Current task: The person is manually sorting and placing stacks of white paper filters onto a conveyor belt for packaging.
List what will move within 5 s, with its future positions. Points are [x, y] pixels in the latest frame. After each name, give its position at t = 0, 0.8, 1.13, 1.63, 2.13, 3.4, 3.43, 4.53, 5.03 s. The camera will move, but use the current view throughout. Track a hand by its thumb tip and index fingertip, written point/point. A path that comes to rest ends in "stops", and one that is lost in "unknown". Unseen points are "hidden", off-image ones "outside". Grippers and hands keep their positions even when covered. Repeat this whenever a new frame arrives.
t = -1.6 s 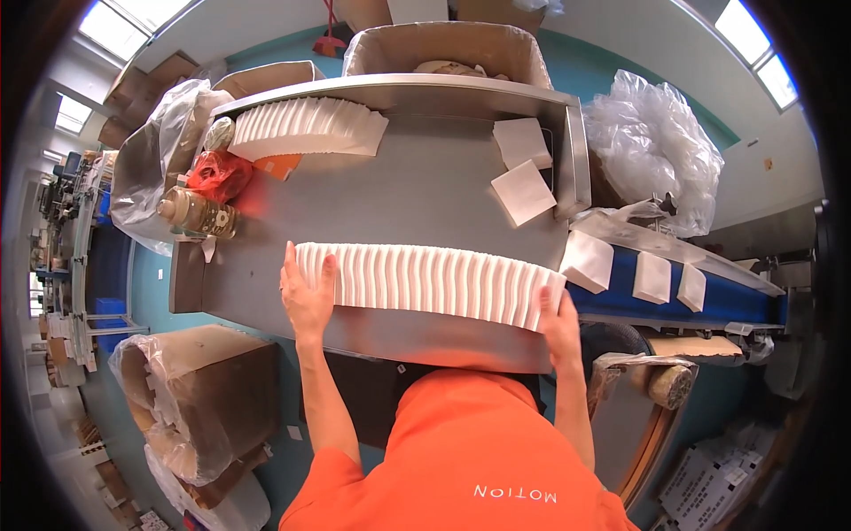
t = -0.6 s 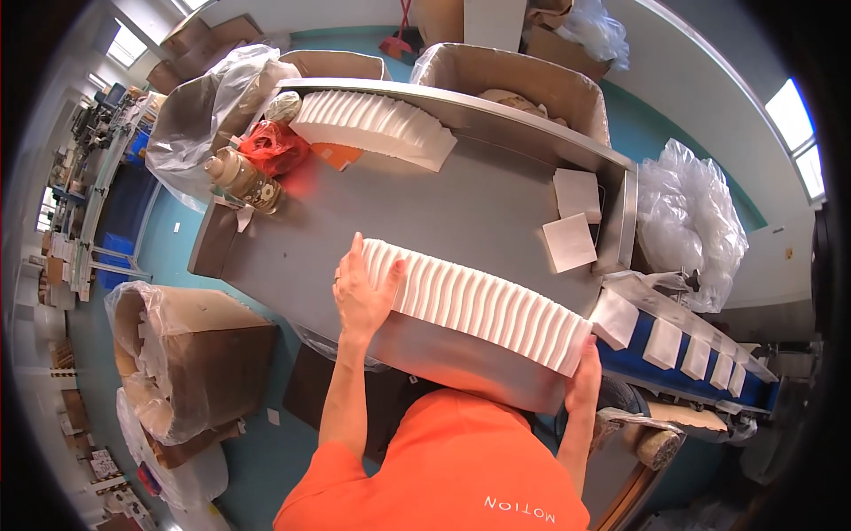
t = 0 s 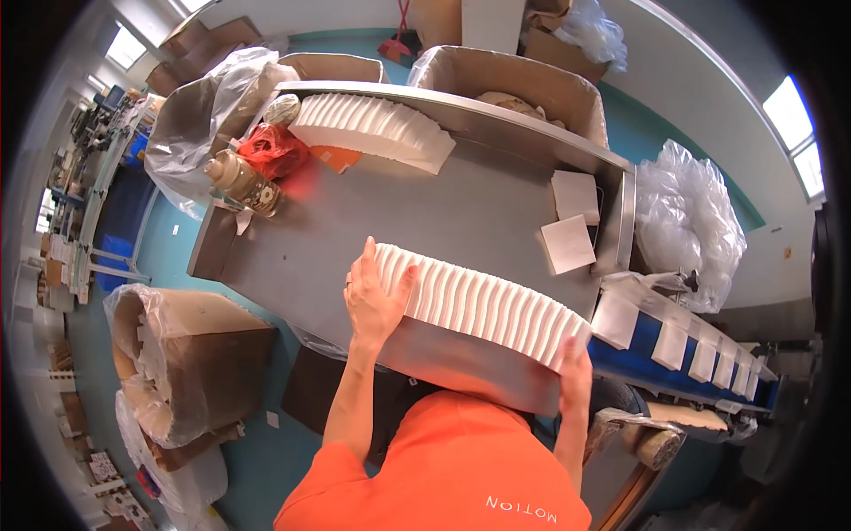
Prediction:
row of white paper filters: [481, 304] [480, 302] [490, 308] [493, 307] [500, 301] [502, 302] [502, 304] [508, 305] [515, 308]
left hand: [415, 269]/[367, 240] [418, 270]/[372, 240] [434, 277]/[390, 242] [439, 279]/[394, 243] [448, 279]/[400, 242] [461, 288]/[418, 244] [460, 286]/[416, 243] [476, 295]/[435, 249] [489, 305]/[451, 255]
right hand: [571, 338]/[564, 330] [563, 346]/[553, 338] [563, 334]/[557, 332] [588, 342]/[573, 336] [570, 350]/[556, 347] [566, 336]/[548, 331] [562, 342]/[547, 335] [567, 338]/[553, 331] [566, 334]/[550, 328]

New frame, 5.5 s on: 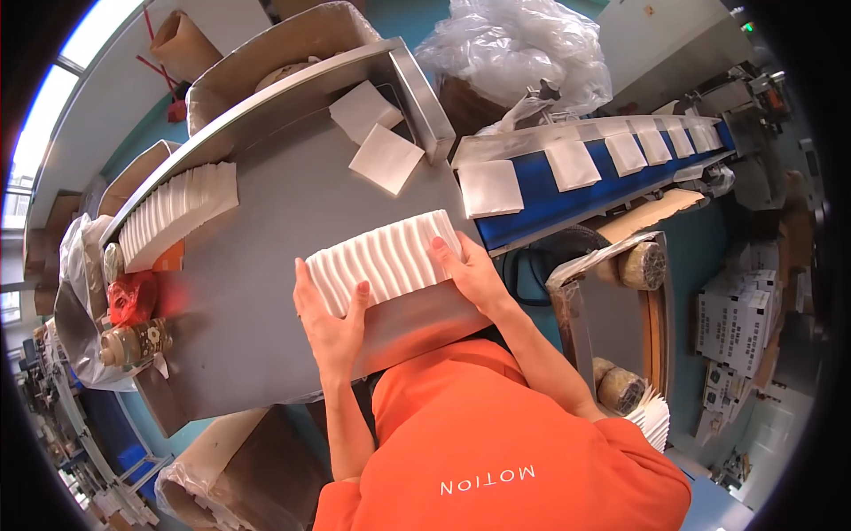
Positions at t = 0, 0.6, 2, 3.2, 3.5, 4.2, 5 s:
row of white paper filters: [380, 262] [386, 260] [391, 264] [399, 266] [410, 258] [401, 258] [403, 246]
left hand: [362, 283]/[299, 262] [371, 282]/[307, 257] [382, 275]/[313, 253] [419, 278]/[355, 235] [420, 280]/[377, 241] [417, 279]/[381, 237] [423, 274]/[366, 237]
right hand: [436, 242]/[430, 238] [436, 245]/[427, 244] [451, 253]/[436, 254] [446, 273]/[435, 269] [437, 249]/[435, 247] [426, 251]/[424, 246] [426, 244]/[412, 243]

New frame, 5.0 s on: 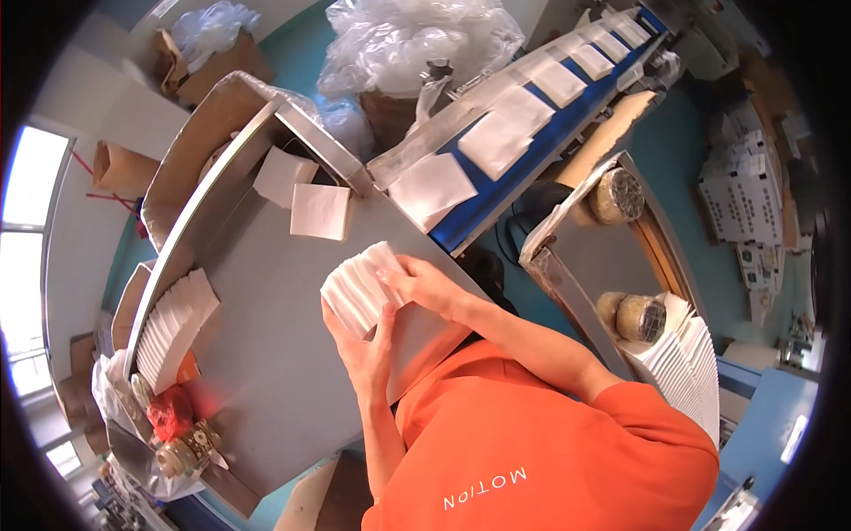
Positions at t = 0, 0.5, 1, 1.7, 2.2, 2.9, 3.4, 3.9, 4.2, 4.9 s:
row of white paper filters: [362, 287] [347, 302] [371, 287] [391, 272] [359, 243] hidden hidden hidden hidden hidden
long row of white paper filters: [681, 378] [681, 378] [681, 378] [681, 378] [681, 378] [681, 378] [681, 378] [699, 416] [691, 402] [661, 365]
round tape-wrapped weight: [617, 196] [617, 196] [617, 196] [617, 196] [617, 196] [624, 199] [681, 307] [698, 325] stops
left hand: [387, 307]/[326, 293] [373, 309]/[317, 297] [390, 298]/[341, 285] [411, 285]/[360, 263] [380, 272]/[362, 250] [613, 210]/[601, 157] [670, 288]/[663, 264] [633, 312]/[614, 316] [600, 285]/[627, 262] [595, 299]/[622, 265]
right hand: [380, 276]/[374, 277] [445, 216]/[450, 216] [459, 181]/[478, 177] [427, 233]/[420, 237] [441, 216]/[434, 216] [642, 288]/[646, 292] [668, 325]/[681, 313] [687, 438]/[687, 443] [687, 434]/[687, 438] [670, 393]/[669, 391]

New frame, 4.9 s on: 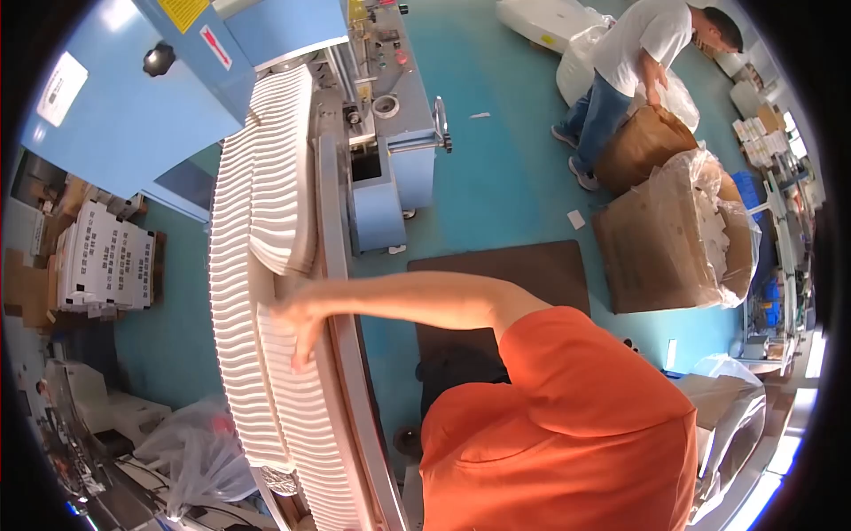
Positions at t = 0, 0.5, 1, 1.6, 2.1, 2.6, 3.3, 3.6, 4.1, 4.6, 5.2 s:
long row of white paper filters: [308, 425] [315, 461] outside outside outside outside outside outside outside outside outside
round tape-wrapped weight: hidden hidden hidden hidden hidden [318, 432] [298, 344] [294, 361] [289, 484] stops
left hand: [374, 523]/[335, 522] outside outside [579, 490]/[588, 473] [550, 526]/[547, 513] outside/[506, 520] [517, 525]/[517, 510] [522, 527]/[522, 514] [555, 530]/[544, 518] outside outside
right hand: [296, 367]/[287, 321] [295, 394]/[287, 352] outside outside outside [328, 442]/[293, 421] [290, 310]/[299, 297] [297, 337]/[290, 330] outside outside/[512, 514] outside/[481, 529]

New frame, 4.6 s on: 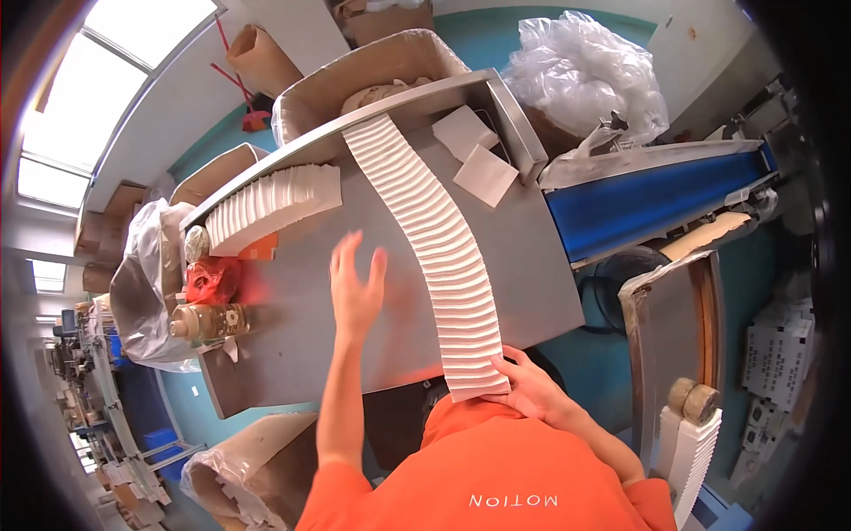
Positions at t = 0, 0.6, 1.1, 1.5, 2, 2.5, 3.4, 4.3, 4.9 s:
long row of white paper filters: [449, 252] [467, 251] [402, 303] [390, 289] [409, 292] [418, 291] [429, 289] [433, 288] [436, 288]
left hand: [386, 256]/[367, 239] [401, 157]/[362, 150] [306, 324]/[284, 349] [294, 332]/[270, 361] [309, 330]/[283, 353] [292, 333]/[266, 355] [286, 333]/[270, 339] unknown
right hand: [497, 357]/[497, 351] [543, 328]/[534, 324] [539, 241]/[543, 221] [560, 236]/[557, 219] [550, 226]/[535, 226] [535, 242]/[525, 245] [531, 238]/[526, 244] [543, 254]/[536, 250] [570, 237]/[560, 237]

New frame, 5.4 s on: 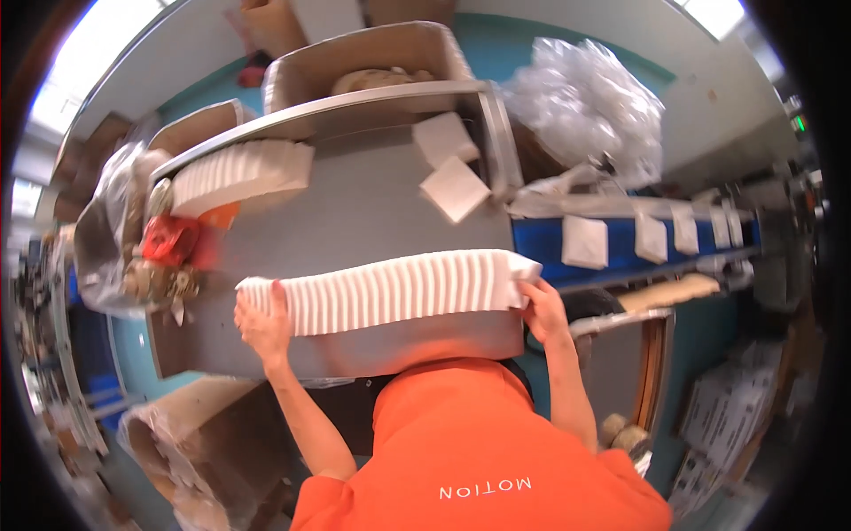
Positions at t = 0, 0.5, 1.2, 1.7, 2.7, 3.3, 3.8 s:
long row of white paper filters: [386, 291] [380, 286] [386, 282] [394, 278] [400, 281] [405, 279] [396, 280]
left hand: [280, 285]/[242, 289] [299, 284]/[258, 294] [308, 277]/[267, 288] [312, 275]/[271, 285] [325, 271]/[279, 279] [329, 270]/[282, 277] [336, 265]/[290, 270]
right hand: [528, 280]/[518, 274] [515, 253]/[499, 253] [520, 249]/[500, 246] [513, 259]/[499, 254] [523, 257]/[513, 252] [531, 275]/[513, 278] [502, 260]/[490, 254]

